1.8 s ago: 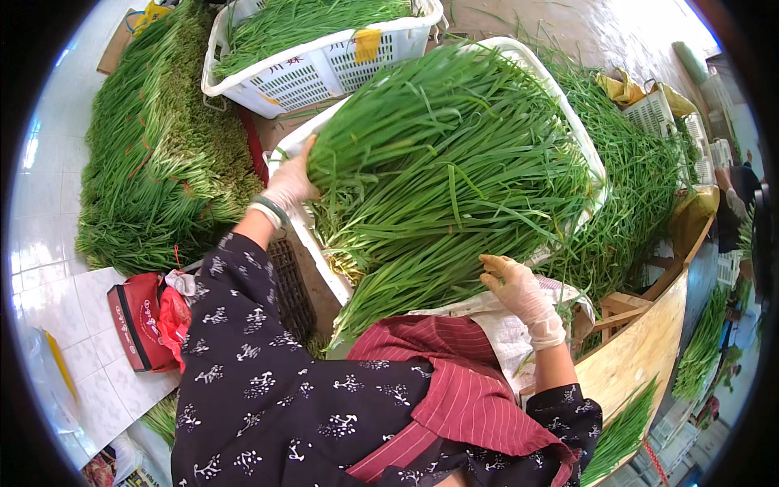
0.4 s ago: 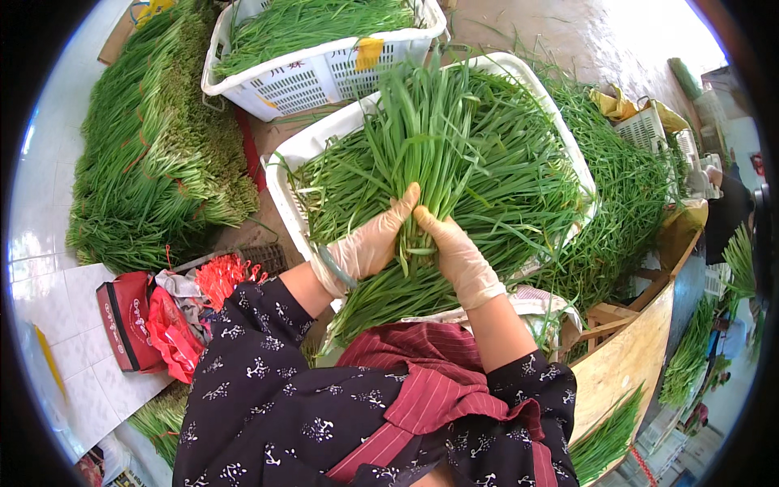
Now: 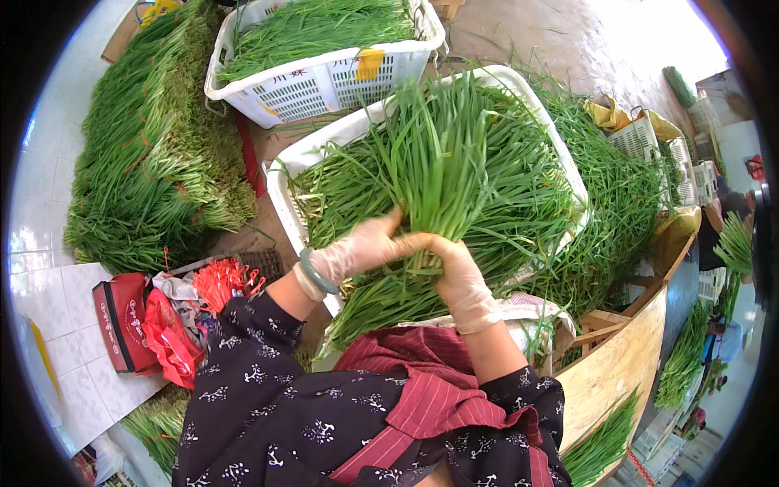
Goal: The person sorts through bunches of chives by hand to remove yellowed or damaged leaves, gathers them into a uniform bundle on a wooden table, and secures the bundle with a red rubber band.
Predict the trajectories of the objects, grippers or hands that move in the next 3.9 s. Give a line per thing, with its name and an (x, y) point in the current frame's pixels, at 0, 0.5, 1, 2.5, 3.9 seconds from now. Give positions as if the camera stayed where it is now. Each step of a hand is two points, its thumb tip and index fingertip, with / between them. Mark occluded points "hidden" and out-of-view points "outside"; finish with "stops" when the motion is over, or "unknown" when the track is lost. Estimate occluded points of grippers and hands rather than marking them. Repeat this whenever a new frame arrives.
bunch of green chives: (438, 170) (515, 173) (685, 267) (623, 364) (659, 454)
left hand: (419, 233)/(406, 202) (408, 267)/(388, 201) (400, 254)/(391, 187) (621, 378)/(622, 364) (674, 459)/(683, 452)
right hand: (426, 233)/(420, 221) (532, 259)/(499, 237) (659, 344)/(650, 328) (603, 390)/(625, 361) (641, 457)/(676, 451)

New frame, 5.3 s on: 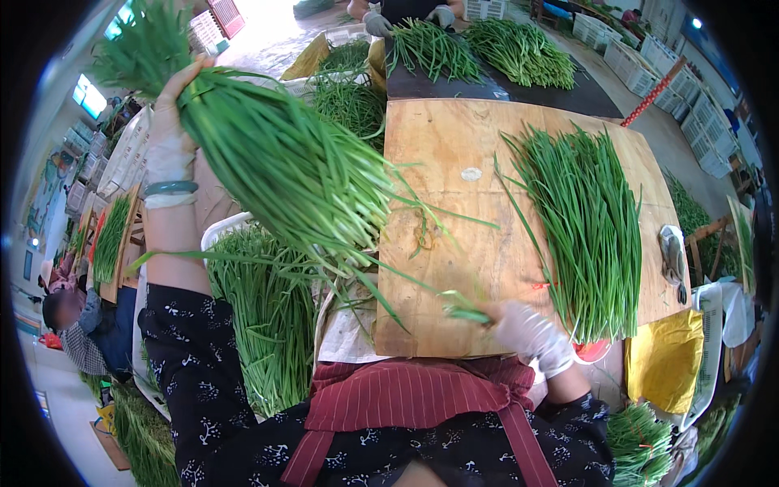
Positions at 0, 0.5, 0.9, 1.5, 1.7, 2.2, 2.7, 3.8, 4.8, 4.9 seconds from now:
bunch of green chives: (262, 152) (233, 176) (252, 203) (226, 240) (230, 229) (220, 245) (230, 246) (233, 294) (228, 249) (229, 246)
left hand: (192, 67)/(203, 60) (104, 136)/(114, 117) (148, 167)/(158, 151) (126, 236)/(128, 219) (131, 227)/(132, 204) (129, 244)/(128, 221) (135, 249)/(135, 226) (142, 294)/(136, 266) (144, 272)/(145, 248) (146, 276)/(147, 250)
right hand: (480, 326)/(472, 310) (366, 93)/(322, 114) (351, 234)/(333, 198) (457, 194)/(442, 189) (458, 180)/(452, 159) (393, 243)/(384, 230) (340, 201)/(337, 183) (443, 26)/(415, 39) (393, 96)/(379, 110) (344, 167)/(337, 168)

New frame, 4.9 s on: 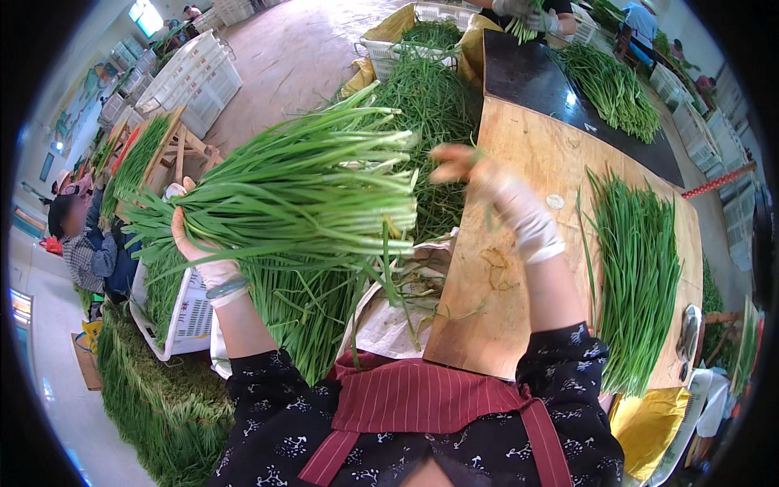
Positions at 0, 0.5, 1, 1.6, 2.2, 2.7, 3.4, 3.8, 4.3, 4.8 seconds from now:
bunch of green chives: (286, 198) (279, 178) (277, 185) (269, 191) (286, 201) (280, 206) (276, 249) (278, 252) (284, 246) (309, 232)
left hand: (178, 211)/(185, 180) (173, 191)/(176, 160) (157, 199)/(157, 174) (148, 224)/(148, 192) (168, 220)/(174, 204) (174, 228)/(176, 195) (178, 219)/(180, 188) (170, 218)/(173, 191) (180, 220)/(183, 196) (201, 224)/(206, 204)
right hand: (474, 163)/(453, 156) (396, 206)/(387, 201) (465, 255)/(447, 262) (488, 220)/(476, 227) (370, 196)/(357, 158) (513, 137)/(485, 143) (392, 259)/(371, 246) (487, 145)/(468, 131) (464, 205)/(452, 202) (373, 167)/(363, 164)

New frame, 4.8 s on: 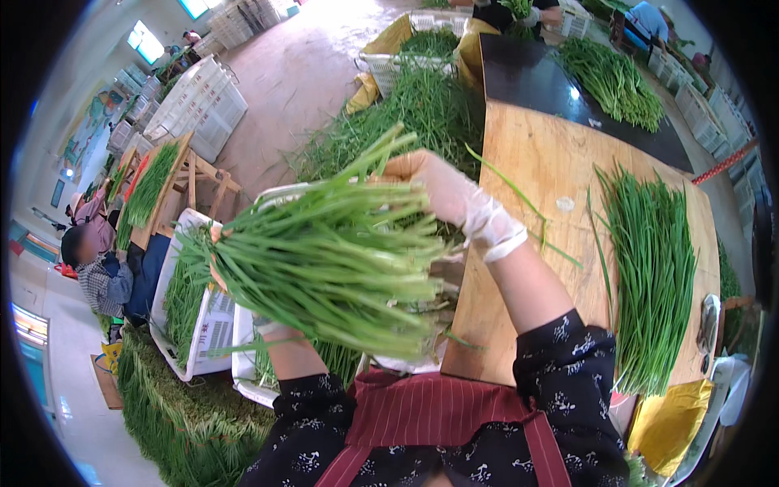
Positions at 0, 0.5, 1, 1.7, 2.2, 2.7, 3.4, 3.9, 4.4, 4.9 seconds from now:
bunch of green chives: (319, 256) (323, 215) (319, 198) (330, 197) (336, 188) (308, 180) (284, 241) (322, 239) (293, 257) (284, 264)
left hand: (213, 253)/(216, 234) (221, 242)/(236, 218) (231, 230)/(240, 218) (229, 205)/(240, 193) (228, 189)/(238, 181) (237, 204)/(218, 192) (186, 242)/(192, 212) (233, 218)/(253, 194) (200, 248)/(208, 228) (194, 264)/(194, 244)
right hand: (374, 189)/(365, 187) (420, 213)/(411, 197) (397, 249)/(423, 197) (408, 206)/(406, 199) (428, 194)/(418, 197) (611, 155)/(595, 152) (573, 27)/(558, 17) (384, 112)/(369, 98) (444, 192)/(438, 186) (649, 62)/(628, 51)

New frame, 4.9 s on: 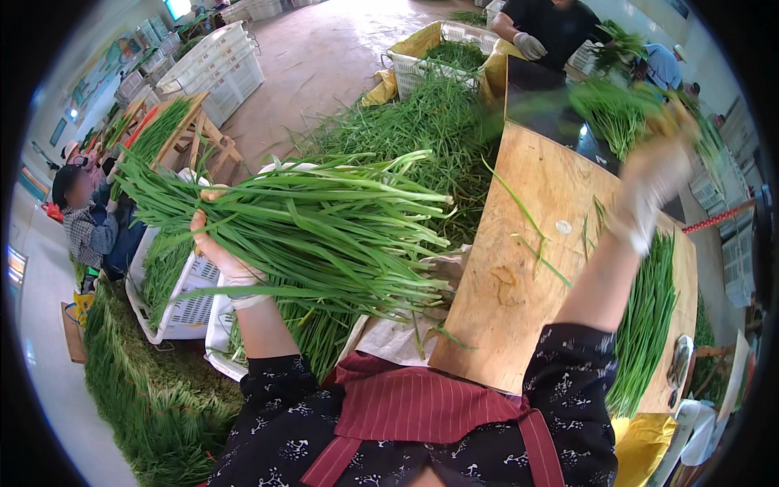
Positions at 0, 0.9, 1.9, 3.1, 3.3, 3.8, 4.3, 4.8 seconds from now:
bunch of green chives: (298, 231) (306, 218) (324, 144) (325, 131) (332, 121) (377, 100) (367, 114) (373, 118)
left hand: (204, 212)/(209, 192) (187, 214)/(200, 186) (208, 136)/(224, 126) (213, 123)/(225, 113) (235, 115)/(227, 104) (259, 105)/(245, 91) (239, 124)/(246, 113) (259, 129)/(246, 116)
right hand: (669, 118)/(653, 105) (451, 212)/(440, 189) (498, 203)/(505, 184) (463, 289)/(463, 306) (634, 237)/(617, 238) (354, 214)/(363, 181) (508, 211)/(502, 210) (469, 208)/(461, 218)

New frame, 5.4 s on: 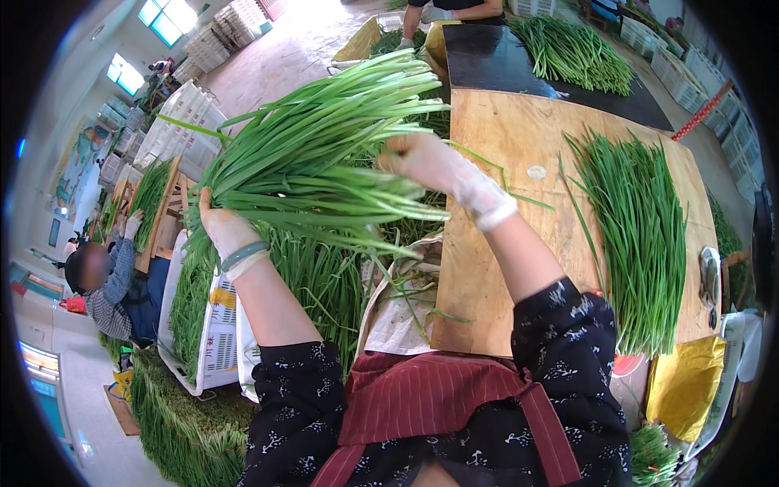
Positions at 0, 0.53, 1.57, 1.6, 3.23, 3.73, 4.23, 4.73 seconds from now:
bunch of green chives: (314, 156) (309, 166) (293, 221) (291, 224) (262, 181) (287, 56) (322, 36) (378, 44)
left hand: (214, 188)/(219, 176) (210, 205)/(223, 190) (183, 246)/(193, 223) (182, 248)/(191, 226) (160, 169)/(174, 152) (148, 42)/(166, 25) (145, 6)/outside outside
right hand: (383, 163)/(393, 152) (536, 138)/(523, 141) (512, 133)/(473, 131) (488, 147)/(454, 146) (466, 169)/(477, 155) (432, 170)/(419, 170) (391, 133)/(379, 141) (453, 158)/(441, 130)

